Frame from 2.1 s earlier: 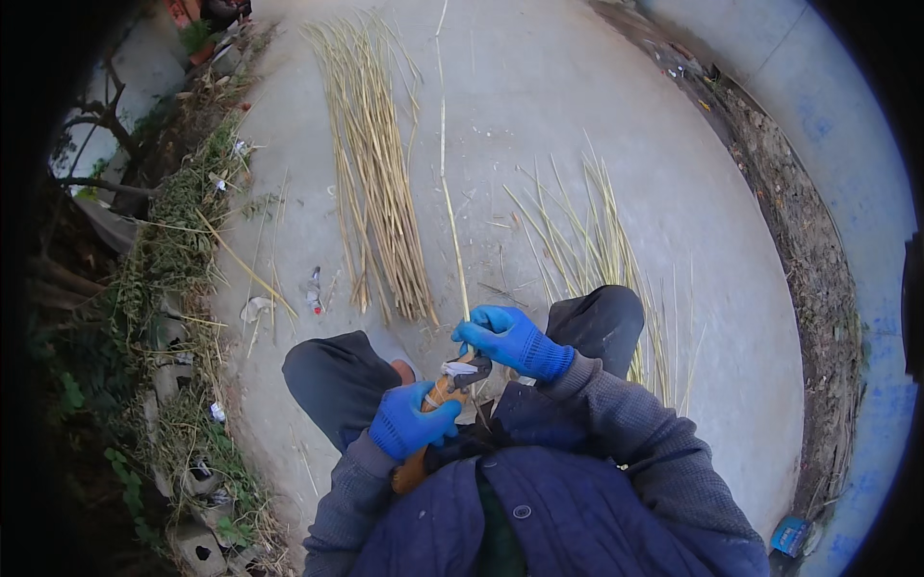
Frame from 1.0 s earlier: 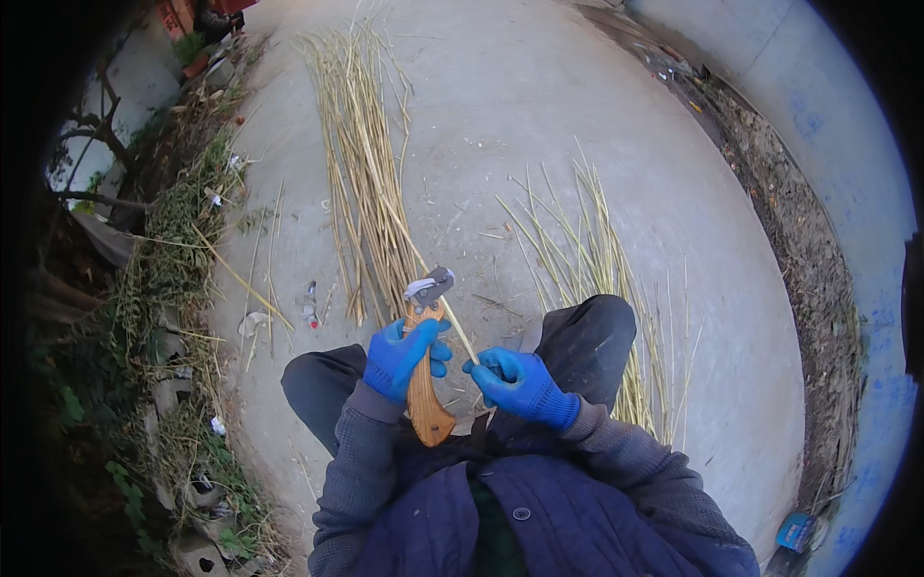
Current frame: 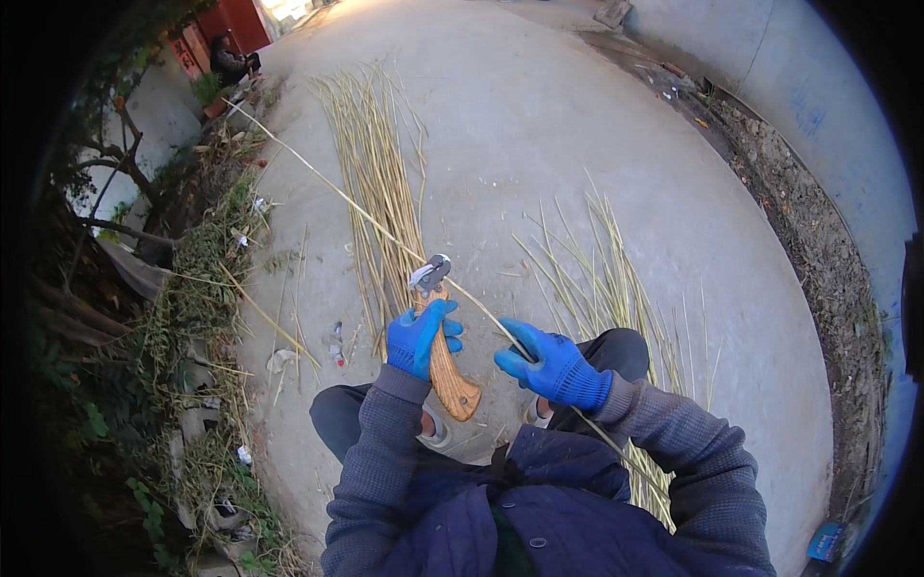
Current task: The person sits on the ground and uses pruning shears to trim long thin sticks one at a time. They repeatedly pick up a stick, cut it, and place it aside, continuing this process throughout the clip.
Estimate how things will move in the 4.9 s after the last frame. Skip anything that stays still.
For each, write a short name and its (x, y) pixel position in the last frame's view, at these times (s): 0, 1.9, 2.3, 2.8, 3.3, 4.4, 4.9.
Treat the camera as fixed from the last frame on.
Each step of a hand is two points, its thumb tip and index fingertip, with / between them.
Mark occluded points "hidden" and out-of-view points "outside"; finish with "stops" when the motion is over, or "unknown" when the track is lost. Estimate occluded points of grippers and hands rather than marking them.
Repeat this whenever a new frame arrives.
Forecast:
wooden-handled cutting tool: (436, 339) (283, 296) (318, 306) (352, 321) (335, 318) (341, 318) (341, 322)
long thin stick: (429, 265) (719, 487) hidden hidden hidden hidden hidden
long thin stick: hidden hidden hidden hidden (419, 251) (444, 220) (459, 226)
left hand: (438, 302)/(445, 302) (271, 263)/(275, 259) (312, 272)/(317, 270) (348, 291)/(360, 295) (338, 310)/(346, 314) (331, 293)/(343, 294) (329, 293)/(339, 294)
right hand: (506, 362)/(505, 334) (764, 560)/(763, 561) outside (550, 285)/(556, 278) (436, 335)/(449, 326) (493, 291)/(496, 302) (539, 351)/(552, 360)

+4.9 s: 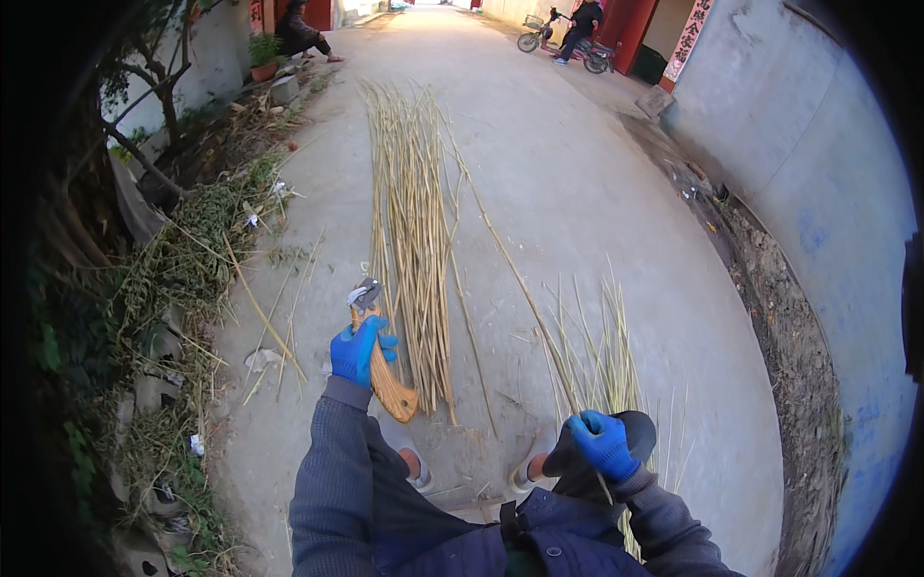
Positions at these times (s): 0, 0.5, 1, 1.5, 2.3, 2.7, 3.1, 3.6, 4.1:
wooden-handled cutting tool: (375, 351) (373, 356) (445, 443) (490, 511) (475, 498) (489, 519) (505, 513) (520, 498) (519, 510)
long thin stick: (523, 288) (541, 265) (573, 275) (564, 285) (541, 307) (565, 329) (607, 321) (621, 339) (632, 321)
left hand: (372, 317)/(378, 320) (374, 322)/(378, 327) (462, 431)/(461, 428) (515, 517)/(510, 508) (497, 506)/(485, 494) (507, 528)/(493, 515) (522, 526)/(506, 509) (545, 512)/(528, 495) (533, 519)/(520, 507)
right hand: (573, 423)/(580, 432) (597, 453)/(596, 455) (582, 360)/(558, 373) (566, 328)/(532, 335) (532, 391)/(507, 398) (579, 287)/(534, 287) (616, 306)/(583, 321) (645, 304)/(596, 306) (665, 238)/(625, 237)

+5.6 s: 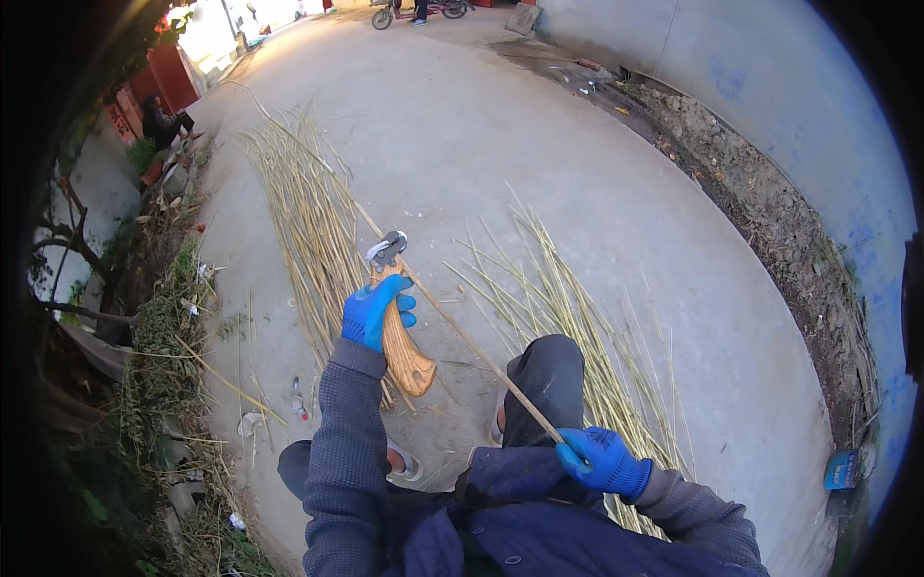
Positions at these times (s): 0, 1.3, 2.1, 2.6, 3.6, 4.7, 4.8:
wooden-handled cutting tool: (393, 314) (394, 304) (402, 334) (489, 359) (423, 342) (313, 286) (279, 279)
long thin stick: (404, 267) (422, 285) (420, 294) (491, 283) (442, 314) (430, 335) (453, 352)
left hand: (396, 277)/(402, 280) (394, 272)/(398, 272) (420, 303)/(422, 306) (502, 329)/(502, 330) (433, 312)/(436, 315) (306, 251)/(309, 251) (272, 247)/(274, 248)
right hand: (558, 452)/(552, 433) (557, 429)/(550, 422) (516, 406)/(526, 402) (571, 428)/(580, 428) (576, 471)/(578, 465) (646, 511)/(650, 509) (664, 521)/(667, 519)

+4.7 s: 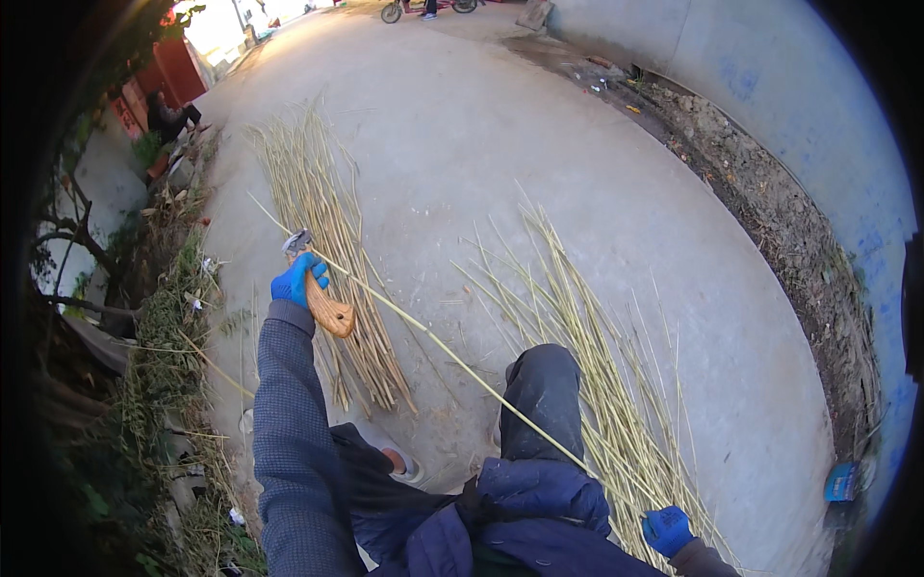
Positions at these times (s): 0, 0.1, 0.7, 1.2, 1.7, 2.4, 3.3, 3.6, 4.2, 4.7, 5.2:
wooden-handled cutting tool: (313, 288) (279, 280) (305, 339) (331, 367) (318, 373) (324, 382) (374, 461) (400, 490) (407, 494) (424, 499) (436, 508)
long thin stick: (433, 339) (456, 356) (680, 400) (682, 417) hidden hidden hidden hidden hidden hidden hidden
long thin stick: (375, 274) (375, 274) (375, 274) (375, 274) (375, 274) (377, 273) (385, 248) (390, 245) (418, 262) (455, 258) (495, 275)
left hand: (306, 252)/(310, 252) (271, 248)/(274, 248) (304, 307)/(309, 307) (330, 336)/(336, 337) (320, 352)/(329, 350) (326, 376)/(338, 374) (388, 452)/(396, 445) (419, 494)/(425, 486) (428, 501)/(425, 491) (442, 508)/(428, 495) (451, 518)/(437, 502)
right hand: (644, 523)/(649, 522) (662, 533)/(665, 532) (683, 480)/(688, 480) (680, 498)/(686, 492) (486, 331)/(495, 327) (443, 376)/(451, 374) (397, 326)/(396, 334) (370, 315)/(367, 322) (401, 369)/(400, 371) (410, 219)/(383, 237) (465, 245)/(436, 266)

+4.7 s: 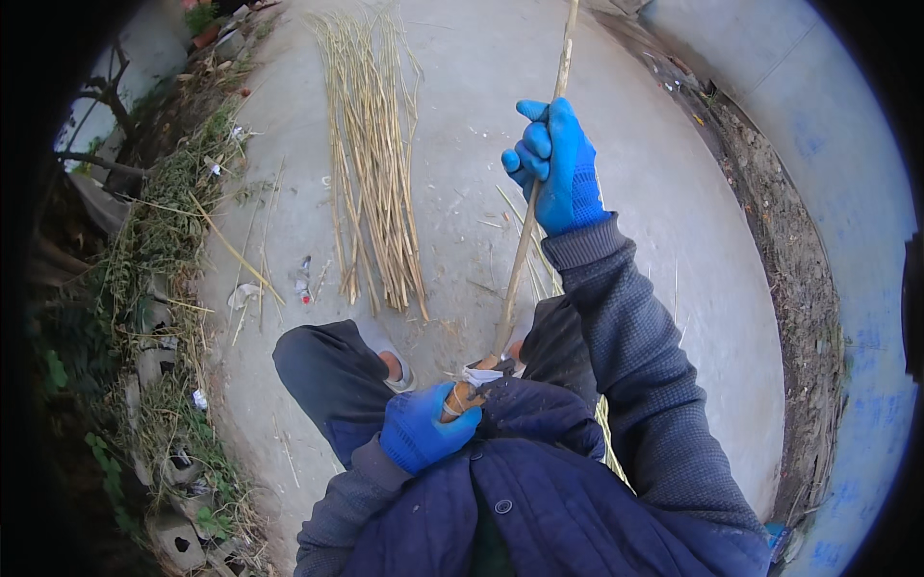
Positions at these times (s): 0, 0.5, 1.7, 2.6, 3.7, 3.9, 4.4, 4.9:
wooden-handled cutting tool: (456, 402) (463, 415) (460, 242) (541, 287) (468, 221) (509, 266) (422, 210) (397, 212)
long thin stick: (540, 173) (578, 200) (481, 112) (552, 181) (504, 177) (517, 191) (462, 177) (454, 208)
left hand: (477, 415)/(459, 399) (480, 429)/(464, 410) (488, 218)/(485, 217) (566, 265)/(558, 268) (484, 188)/(483, 190) (523, 229)/(517, 228) (432, 177)/(435, 180) (411, 182)/(414, 186)
right hand: (565, 107)/(525, 114) (600, 152)/(564, 160) (502, 281)/(492, 266) (586, 326)/(591, 326) (614, 429)/(611, 398) (568, 316)/(562, 303) (620, 419)/(618, 392) (593, 408)/(591, 400)

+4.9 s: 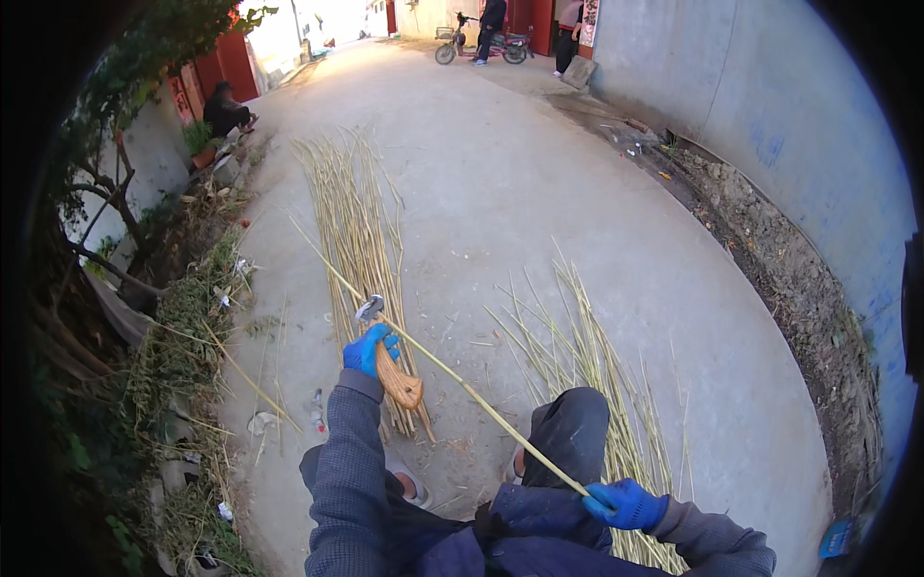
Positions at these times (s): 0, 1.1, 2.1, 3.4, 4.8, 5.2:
wooden-handled cutting tool: (384, 356) (272, 366) (355, 394) (334, 395) (344, 396) (343, 391)
long thin stick: (426, 353) (459, 386) hidden hidden hidden hidden
long thin stick: hidden hidden hidden hidden (401, 294) (366, 316)
left hand: (391, 330)/(396, 330) (263, 345)/(266, 344) (357, 364)/(366, 362) (341, 390)/(346, 384) (351, 384)/(354, 383) (345, 374)/(350, 371)
right hand: (582, 501)/(581, 495) (734, 483)/(735, 479) outside (440, 401)/(446, 400) (467, 365)/(460, 370) (487, 380)/(483, 382)

